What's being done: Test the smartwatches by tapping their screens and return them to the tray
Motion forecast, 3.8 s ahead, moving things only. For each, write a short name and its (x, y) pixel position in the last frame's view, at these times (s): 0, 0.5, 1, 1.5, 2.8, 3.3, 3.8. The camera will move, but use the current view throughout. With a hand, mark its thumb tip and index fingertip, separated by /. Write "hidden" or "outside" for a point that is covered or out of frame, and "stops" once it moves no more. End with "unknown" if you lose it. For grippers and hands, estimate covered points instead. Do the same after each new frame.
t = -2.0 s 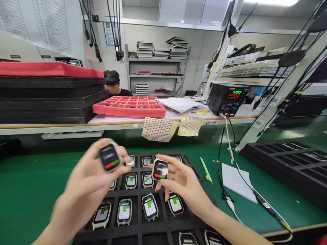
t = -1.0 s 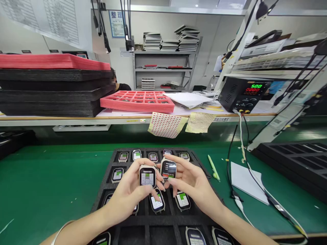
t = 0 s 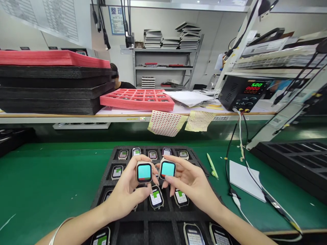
silver smartwatch with lit screen: (144, 171) (139, 189) (129, 218) (126, 226) (140, 226) stops
silver smartwatch with lit screen: (168, 169) (166, 197) (164, 236) stops
silver smartwatch with lit screen: (194, 235) (194, 235) (194, 235) (194, 235) hidden hidden (167, 182)
silver smartwatch with lit screen: (220, 235) (220, 235) (220, 235) (220, 235) outside outside (254, 241)
left hand: (156, 183)/(151, 163) (150, 208)/(150, 177) outside/(141, 203) outside/(141, 212) unknown
right hand: (167, 178)/(163, 156) (168, 216)/(158, 183) outside/(155, 219) (202, 237)/(184, 209) outside/(230, 244) outside/(217, 239) outside/(230, 212)

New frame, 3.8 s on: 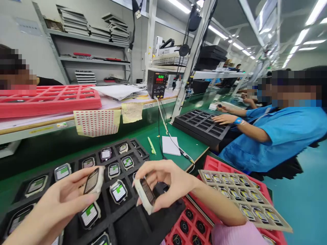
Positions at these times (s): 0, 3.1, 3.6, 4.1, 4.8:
silver smartwatch with lit screen: (93, 182) hidden hidden outside (81, 182)
silver smartwatch with lit screen: (145, 194) hidden hidden (99, 166) (103, 174)

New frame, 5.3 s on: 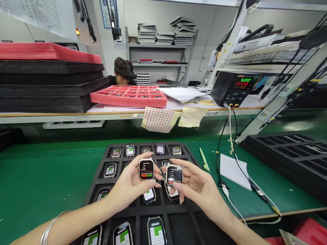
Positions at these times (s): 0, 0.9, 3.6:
silver smartwatch with lit screen: (123, 235) (123, 235) (14, 210)
silver smartwatch with lit screen: (156, 231) (156, 231) (58, 198)
silver smartwatch with lit screen: (146, 169) (147, 172) (82, 193)
black foam tray of lit watches: (149, 193) (149, 193) (76, 172)
left hand: (157, 178)/(155, 153) (157, 182)/(154, 153) outside

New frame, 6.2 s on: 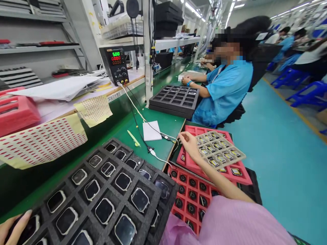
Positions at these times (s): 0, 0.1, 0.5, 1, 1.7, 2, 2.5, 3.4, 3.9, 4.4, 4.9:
white charging cable with black dock: (166, 162) (166, 162) (169, 172) (202, 184) outside outside outside outside outside outside outside
right hand: (173, 140)/(174, 137) (174, 150)/(174, 146) (165, 202)/(164, 197) (219, 130)/(215, 150) outside/(34, 241) outside/(3, 225) outside outside outside outside outside

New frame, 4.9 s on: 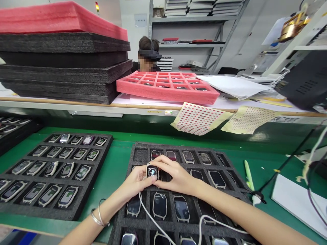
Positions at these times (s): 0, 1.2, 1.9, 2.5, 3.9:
white charging cable with black dock: (157, 225) (152, 219) (150, 214) (149, 211) (152, 217)
silver smartwatch with dark screen: (152, 172) (140, 154) stops
silver smartwatch with dark screen: (155, 154) (155, 154) (151, 167) (150, 168) (152, 171)
left hand: (161, 176)/(159, 177) (162, 181)/(160, 173) (160, 176)/(159, 169) (156, 171)/(156, 172) (159, 174)/(161, 171)
right hand: (155, 181)/(148, 165) (153, 156)/(152, 151) (157, 172)/(150, 162) (152, 175)/(147, 159) (153, 179)/(149, 165)

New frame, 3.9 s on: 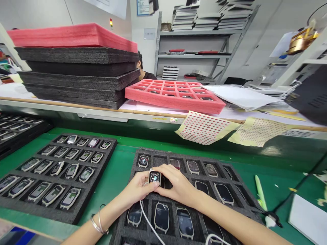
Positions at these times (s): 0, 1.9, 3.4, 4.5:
white charging cable with black dock: (153, 229) (150, 203) (155, 225) (158, 230)
silver smartwatch with dark screen: (155, 178) (162, 162) stops
silver smartwatch with dark screen: (175, 165) (162, 173) (164, 184) (173, 164)
left hand: (162, 182)/(165, 179) (172, 194)/(170, 173) (169, 188)/(169, 191) (173, 190)/(168, 182)

